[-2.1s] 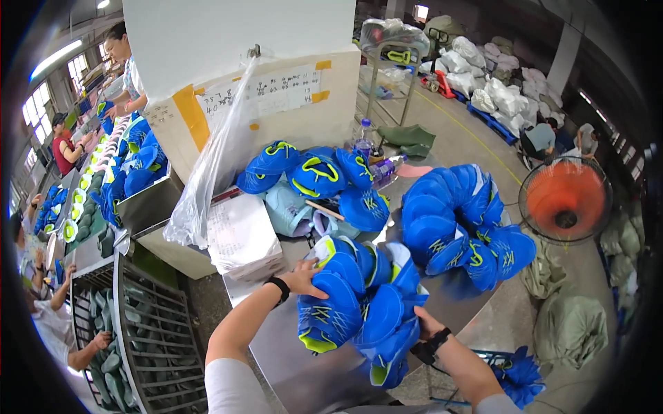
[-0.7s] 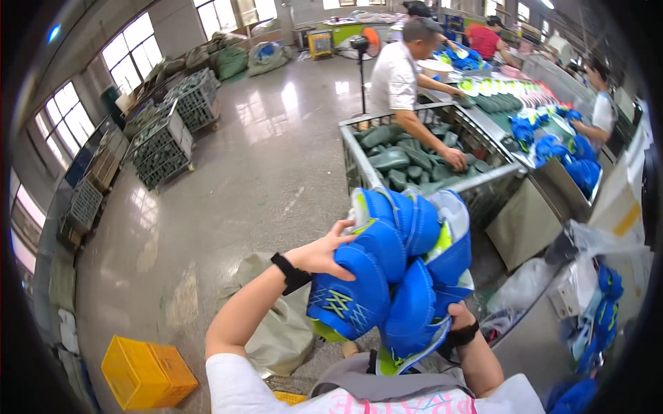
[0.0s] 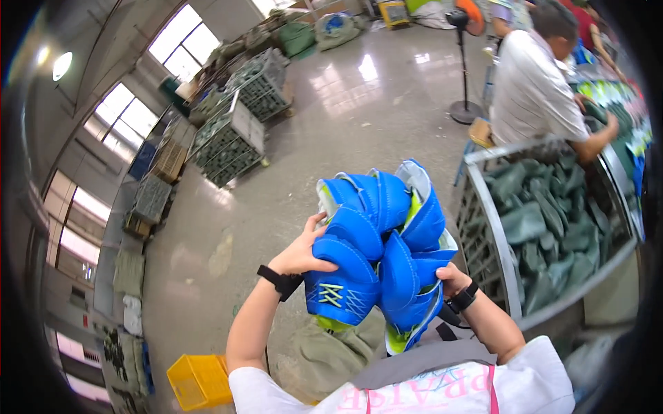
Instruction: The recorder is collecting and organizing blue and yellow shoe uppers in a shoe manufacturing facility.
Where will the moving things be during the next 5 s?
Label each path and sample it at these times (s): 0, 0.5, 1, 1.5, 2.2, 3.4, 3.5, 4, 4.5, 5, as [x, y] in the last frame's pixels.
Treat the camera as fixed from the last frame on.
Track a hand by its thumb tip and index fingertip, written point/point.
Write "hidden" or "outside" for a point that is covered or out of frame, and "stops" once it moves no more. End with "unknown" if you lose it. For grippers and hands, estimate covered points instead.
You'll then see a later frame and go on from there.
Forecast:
bunch of blue shoe uppers: [380, 252] [359, 133] [378, 59] [366, 27] [413, 7] [544, 13] [551, 24] stops
left hand: [334, 270]/[337, 227] [330, 157]/[333, 132] [348, 72]/[354, 58] [350, 43]/[352, 31] [394, 26]/[398, 24] [541, 19]/[550, 16] [546, 28]/[556, 27] outside outside [467, 66]/[468, 73]
right hand: [437, 273]/[409, 254] [397, 144]/[385, 142] [396, 83]/[398, 79] [382, 35]/[386, 34] [417, 6]/[420, 5] [532, 12]/[543, 10] [538, 23]/[547, 24] outside outside [415, 32]/[414, 34]

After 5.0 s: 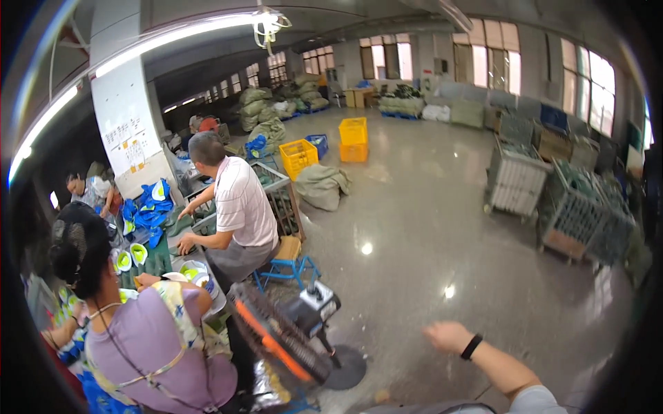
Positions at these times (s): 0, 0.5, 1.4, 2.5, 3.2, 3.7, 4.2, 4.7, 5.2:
nested stack of blue shoe uppers: hidden [195, 156] [195, 156] [195, 156] [195, 156] [192, 159] [208, 154] stops
left hand: outside [369, 354]/[364, 351] [334, 222]/[329, 220] [259, 145]/[258, 145] [226, 160]/[222, 158] [204, 163]/[200, 165] [227, 157]/[225, 159] [227, 160]/[222, 160] [205, 163]/[202, 163]
right hand: [435, 340]/[429, 332] [456, 296]/[457, 296] [371, 210]/[371, 212] [288, 175]/[289, 177] [246, 162]/[245, 163] [242, 163]/[242, 164] [226, 158]/[220, 155] [220, 157]/[217, 158] [203, 159]/[199, 159]

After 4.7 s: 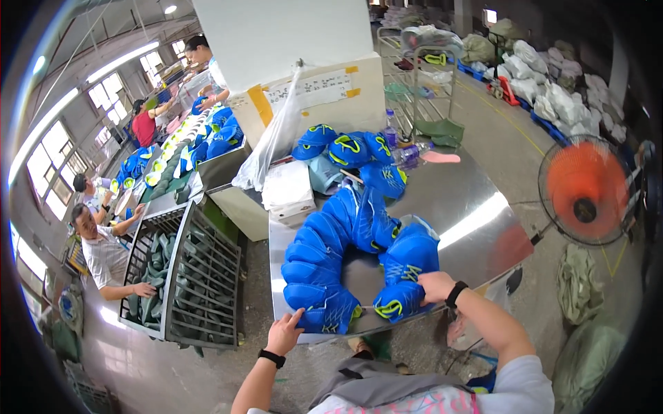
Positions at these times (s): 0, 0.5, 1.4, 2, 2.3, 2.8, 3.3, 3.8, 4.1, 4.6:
bunch of blue shoe uppers: [406, 259] [393, 253] [398, 247] [392, 245] [392, 244] [391, 242] [386, 236] [386, 237] [375, 228] [389, 243]
nested stack of blue shoe uppers: [313, 269] [312, 268] [311, 264] [305, 267] [305, 264] [304, 261] [306, 260] [306, 264] [302, 256] [309, 270]
pink shoelace: hidden hidden [352, 239] [344, 235] [352, 232] [347, 233] [345, 231] [344, 230] [355, 220] [346, 229]
left hand: [302, 331]/[301, 310] [345, 241]/[353, 229] [338, 252]/[333, 246] [336, 245]/[336, 241] [342, 235]/[338, 240] stops
right hand: [422, 303]/[421, 290] [370, 232]/[364, 213] [382, 236]/[385, 232] [354, 237]/[356, 237] [351, 239]/[357, 237] [353, 232]/[358, 232] [357, 225]/[358, 226] [348, 232]/[350, 229] [365, 200]/[367, 204] [348, 230]/[350, 232]

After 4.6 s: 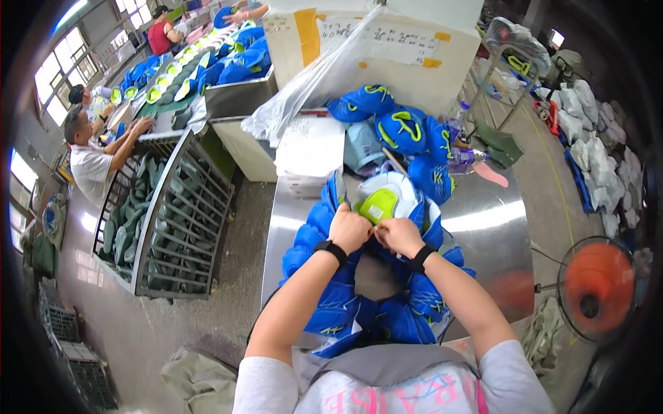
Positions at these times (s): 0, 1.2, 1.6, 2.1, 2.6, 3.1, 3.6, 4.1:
bunch of blue shoe uppers: [427, 285] [428, 262] [417, 276] [416, 275] [424, 275] [431, 276] [445, 268] [439, 256]
nested stack of blue shoe uppers: [316, 274] [329, 276] [325, 272] [323, 272] [326, 277] [319, 273] [314, 267] [330, 265]
pink shoelace: [374, 230] [352, 174] [350, 187] [349, 213] [470, 214] [289, 226] [314, 229] [311, 243]
left hand: [368, 231]/[360, 235] [355, 184]/[349, 192] [351, 194]/[354, 194] [345, 223]/[350, 206] [349, 216]/[350, 205] [248, 243]/[256, 249] [382, 331]/[381, 323] [401, 262]/[394, 213]
right hand: [377, 234]/[377, 234] [439, 180]/[436, 186] [379, 201]/[388, 184] [358, 199]/[352, 214] [502, 398]/[418, 375] [402, 356]/[422, 319] [454, 319]/[445, 309] [462, 320]/[474, 304]

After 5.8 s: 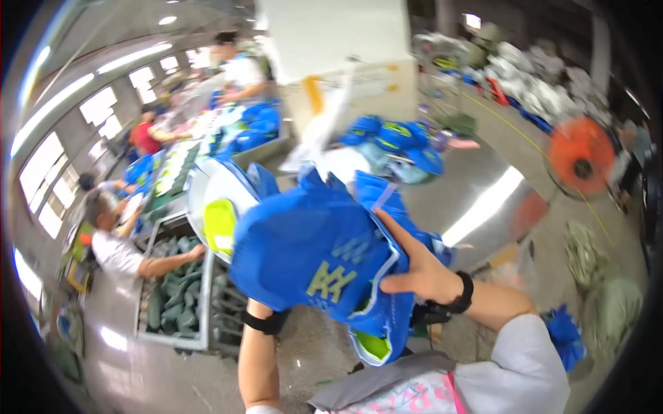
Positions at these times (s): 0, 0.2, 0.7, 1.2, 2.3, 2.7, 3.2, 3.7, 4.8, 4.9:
bunch of blue shoe uppers: [311, 248] [231, 295] [192, 247] [217, 168] [248, 146] [239, 150] [239, 157] [236, 143] stops
nested stack of blue shoe uppers: [399, 212] [399, 212] [399, 212] [399, 212] [399, 212] [399, 212] [399, 212] [399, 212] [396, 247] [396, 249]
pink shoelace: [385, 195] [385, 195] [385, 195] [385, 195] [385, 195] [385, 195] [385, 195] [385, 195] [382, 213] [380, 213]
left hand: [303, 257]/[281, 229] [237, 300]/[213, 281] [201, 256]/[191, 244] [208, 172]/[216, 167] [227, 146]/[224, 145] [231, 157]/[229, 148] [227, 164]/[226, 162] [292, 172]/[297, 167] [369, 223]/[371, 221] [367, 222]/[370, 217]
right hand: [384, 293]/[382, 211] [313, 355]/[316, 282] [251, 273]/[256, 236] [228, 180]/[247, 158] [251, 140]/[263, 134] [255, 131]/[266, 126] [233, 141]/[237, 130] [255, 205]/[258, 200] [466, 274]/[465, 263] [463, 274]/[462, 265]

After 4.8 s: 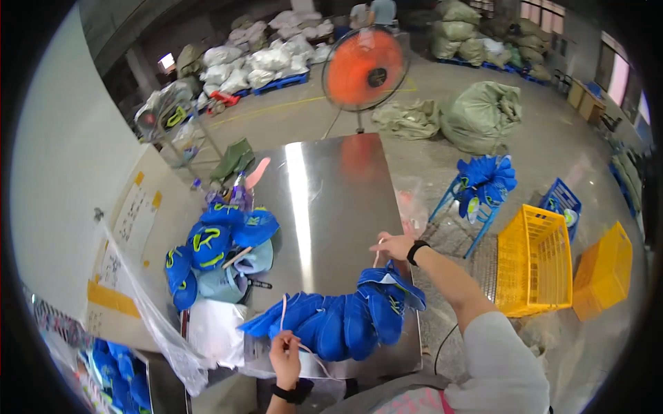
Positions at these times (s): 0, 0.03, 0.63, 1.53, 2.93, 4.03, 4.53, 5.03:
nested stack of blue shoe uppers: [337, 323] [338, 324] [345, 337] hidden hidden hidden hidden hidden
pink shoelace: [284, 316] [283, 317] [330, 408] hidden hidden hidden hidden hidden
left hand: [293, 338]/[291, 335] [291, 339]/[286, 334] [286, 399]/[295, 393] unknown

